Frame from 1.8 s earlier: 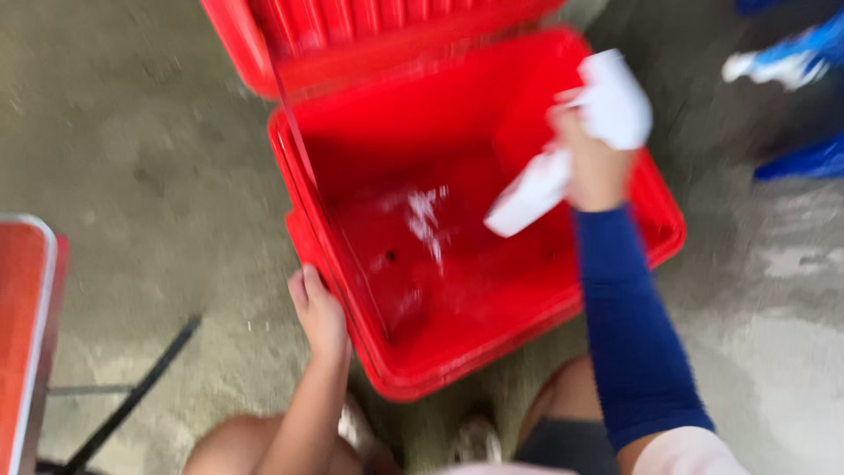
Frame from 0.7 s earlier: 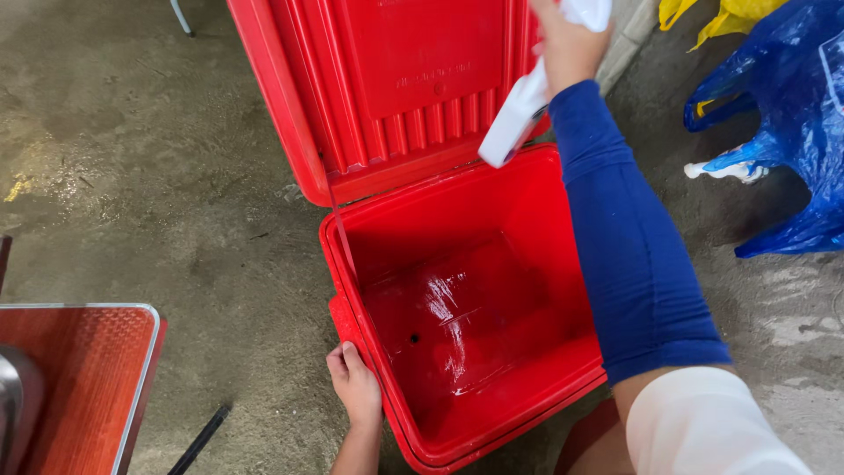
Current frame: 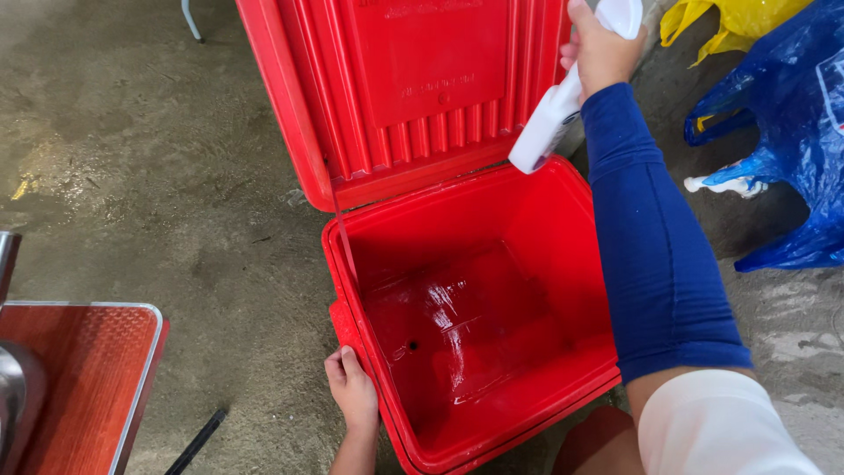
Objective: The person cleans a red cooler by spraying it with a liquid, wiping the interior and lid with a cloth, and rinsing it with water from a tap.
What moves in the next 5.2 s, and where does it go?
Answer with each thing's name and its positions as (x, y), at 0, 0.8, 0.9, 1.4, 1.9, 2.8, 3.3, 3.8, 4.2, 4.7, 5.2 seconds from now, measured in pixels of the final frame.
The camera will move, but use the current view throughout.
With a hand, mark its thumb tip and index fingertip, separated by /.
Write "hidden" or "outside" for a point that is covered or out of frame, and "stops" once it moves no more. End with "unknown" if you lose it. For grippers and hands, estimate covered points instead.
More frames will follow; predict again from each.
red cooler with hinged lid: (477, 264) (489, 272) (489, 271) (496, 280) (494, 278) (481, 294) (477, 300) stops
white spray bottle: (570, 92) (397, 136) (397, 166) (447, 275) (539, 258) outside outside outside outside outside outside
left hand: (344, 350)/(351, 351) (346, 351)/(353, 351) (347, 351)/(354, 352) (347, 357)/(355, 358) (349, 362)/(355, 367) (342, 364)/(354, 369) (342, 370)/(355, 367) (345, 371)/(359, 369) stops
right hand: (576, 8)/(588, 16) (361, 71)/(377, 47) (351, 111)/(364, 78) (411, 236)/(417, 221) (541, 204)/(550, 193) (583, 469)/(593, 463) outside outside outside outside outside

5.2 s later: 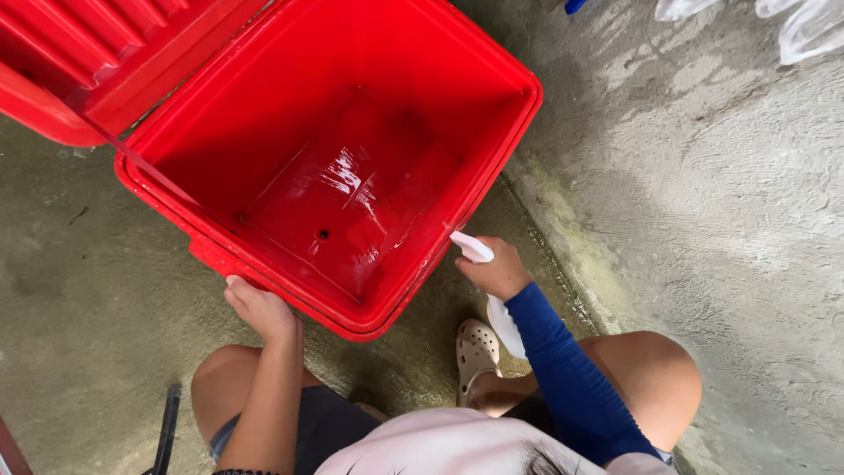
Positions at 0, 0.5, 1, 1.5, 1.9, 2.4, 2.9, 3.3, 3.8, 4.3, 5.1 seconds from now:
red cooler with hinged lid: (316, 139) (319, 139) (319, 131) (317, 129) (313, 123) (314, 120) (316, 126) (277, 120) (279, 93) (279, 88) (281, 102)
white spray bottle: (493, 297) (512, 268) (529, 235) (540, 217) (541, 199) (546, 182) (546, 163) (569, 194) (540, 165) (536, 156) (520, 114)
left hand: (231, 281)/(247, 272) (228, 277)/(242, 266) (228, 276)/(244, 266) (227, 278)/(241, 269) (226, 275)/(242, 260) (224, 270)/(238, 262) (242, 242)/(219, 242) (119, 179)/(80, 183) (95, 109)/(27, 116) (96, 103)/(43, 125) (102, 117)/(51, 136)
right hand: (459, 262)/(466, 256) (478, 230)/(488, 227) (505, 194)/(509, 180) (522, 171)/(527, 167) (529, 153)/(533, 157) (538, 135)/(541, 141) (542, 118)/(540, 114) (540, 155)/(530, 136) (500, 133)/(488, 114) (500, 114)/(489, 98) (488, 73)/(478, 57)

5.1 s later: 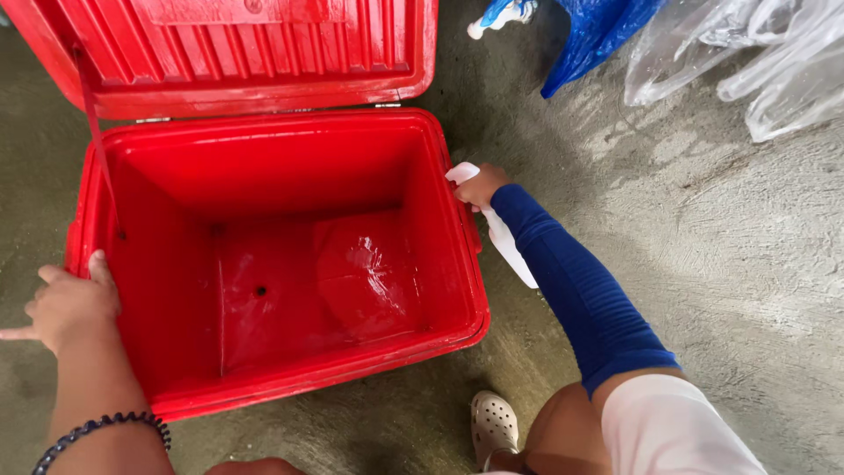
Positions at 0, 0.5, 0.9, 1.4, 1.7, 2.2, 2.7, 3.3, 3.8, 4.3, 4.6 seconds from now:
red cooler with hinged lid: (270, 224) (271, 234) (270, 237) (277, 240) (277, 246) (266, 244) (260, 250) (262, 252) (257, 254) outside outside
white spray bottle: (494, 227) (485, 207) (474, 197) (468, 174) (466, 175) (518, 256) (533, 316) (538, 349) (519, 331) outside outside
left hand: (96, 258)/(47, 277) (90, 268)/(44, 291) (87, 272)/(42, 296) (86, 278)/(42, 302) (88, 284)/(44, 309) (79, 286)/(31, 311) (76, 283)/(31, 315) (88, 282)/(43, 314) (71, 288)/(10, 292) outside outside
right hand: (459, 193)/(450, 178) (452, 172)/(444, 161) (442, 161)/(433, 158) (441, 155)/(441, 154) (435, 157)/(432, 155) (470, 237)/(454, 221) (485, 299)/(467, 283) (489, 329)/(492, 331) (485, 320)/(476, 293) outside unknown

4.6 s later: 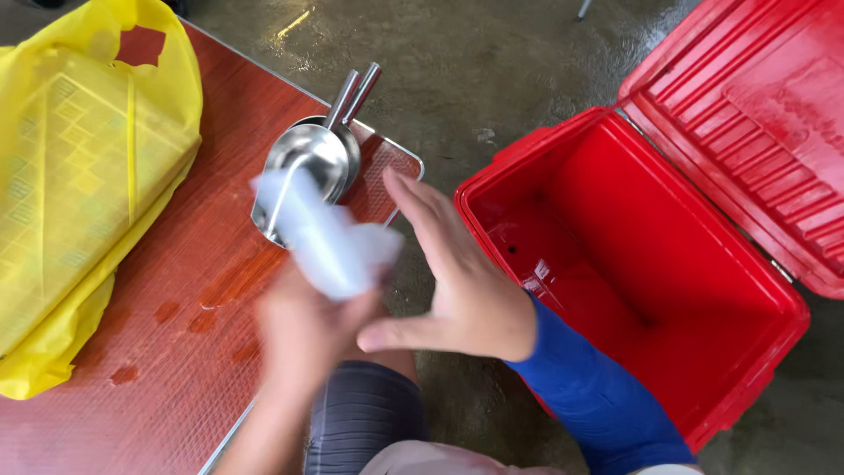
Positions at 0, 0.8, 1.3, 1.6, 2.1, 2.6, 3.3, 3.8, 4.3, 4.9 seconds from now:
red cooler with hinged lid: (659, 244) (659, 244) (686, 199) (691, 191) (660, 154) (687, 155) (639, 166) (636, 172) (543, 219) (543, 219)
white spray bottle: (323, 244) (106, 416) stops
left hand: (370, 283)/(347, 245) (399, 227)/(358, 190) (538, 277)/(511, 263) (547, 278)/(516, 265) (574, 260)/(545, 258) (581, 267)/(555, 264) (585, 258)/(531, 263) (537, 207)/(531, 180) (528, 216)/(515, 164) unknown
right hand: (376, 328)/(406, 185) (736, 369)/(774, 374) (733, 399)/(735, 390) (730, 372)/(759, 364) (798, 278)/(834, 284) (702, 346)/(729, 354) (696, 332)/(718, 333) (693, 342)/(711, 339) (669, 394)/(718, 377) outside

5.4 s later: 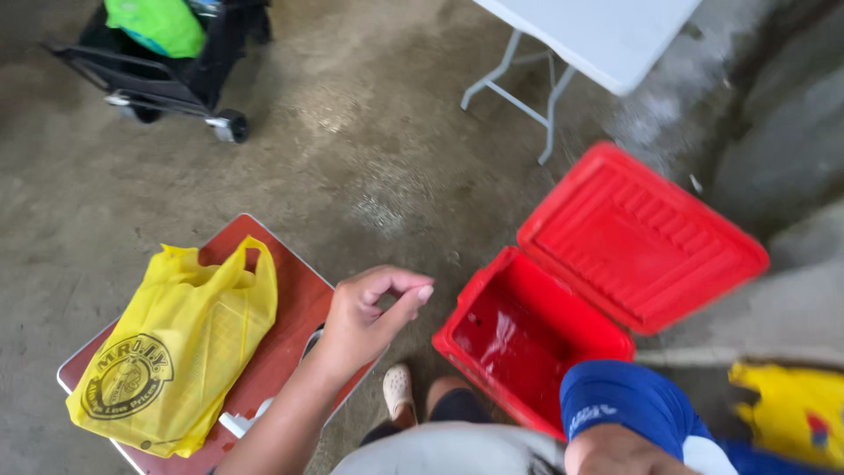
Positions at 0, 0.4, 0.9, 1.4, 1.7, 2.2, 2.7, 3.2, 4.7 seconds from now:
grey cloth: hidden hidden outside outside outside outside outside outside (392, 172)
left hand: (424, 293)/(426, 289) (337, 159)/(335, 167) (370, 75)/(378, 86) (327, 36)/(330, 44) (287, 8)/(290, 17) (249, 40)/(251, 45) (247, 62)/(247, 63) (243, 53)/(243, 57) (411, 199)/(411, 207)
right hand: outside (453, 134)/(455, 141) (482, 97)/(481, 88) (409, 35)/(401, 32) outside outside (272, 25)/(262, 24) (243, 18)/(242, 18) (360, 216)/(362, 217)

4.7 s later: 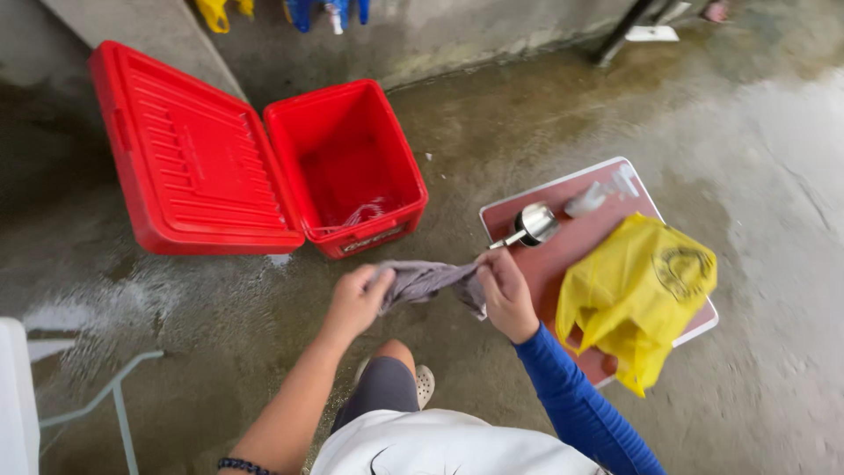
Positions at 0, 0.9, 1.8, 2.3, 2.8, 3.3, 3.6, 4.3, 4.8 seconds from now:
grey cloth: (433, 281) outside (356, 10) outside (260, 21) (270, 56) (293, 74) (312, 70) (304, 79)
left hand: (389, 275)/(389, 271) (317, 59)/(301, 28) (345, 51)/(360, 62) (279, 35)/(296, 48) (285, 50)/(289, 58) (297, 60)/(302, 64) (311, 69)/(313, 76) (320, 76)/(325, 79) (325, 80)/(333, 83)
right hand: (484, 271)/(481, 268) (424, 26)/(414, 41) (398, 12)/(392, 14) outside (312, 38)/(305, 33) (310, 45)/(317, 47) (312, 42)/(303, 38) (334, 77)/(334, 89) (326, 47)/(324, 47)

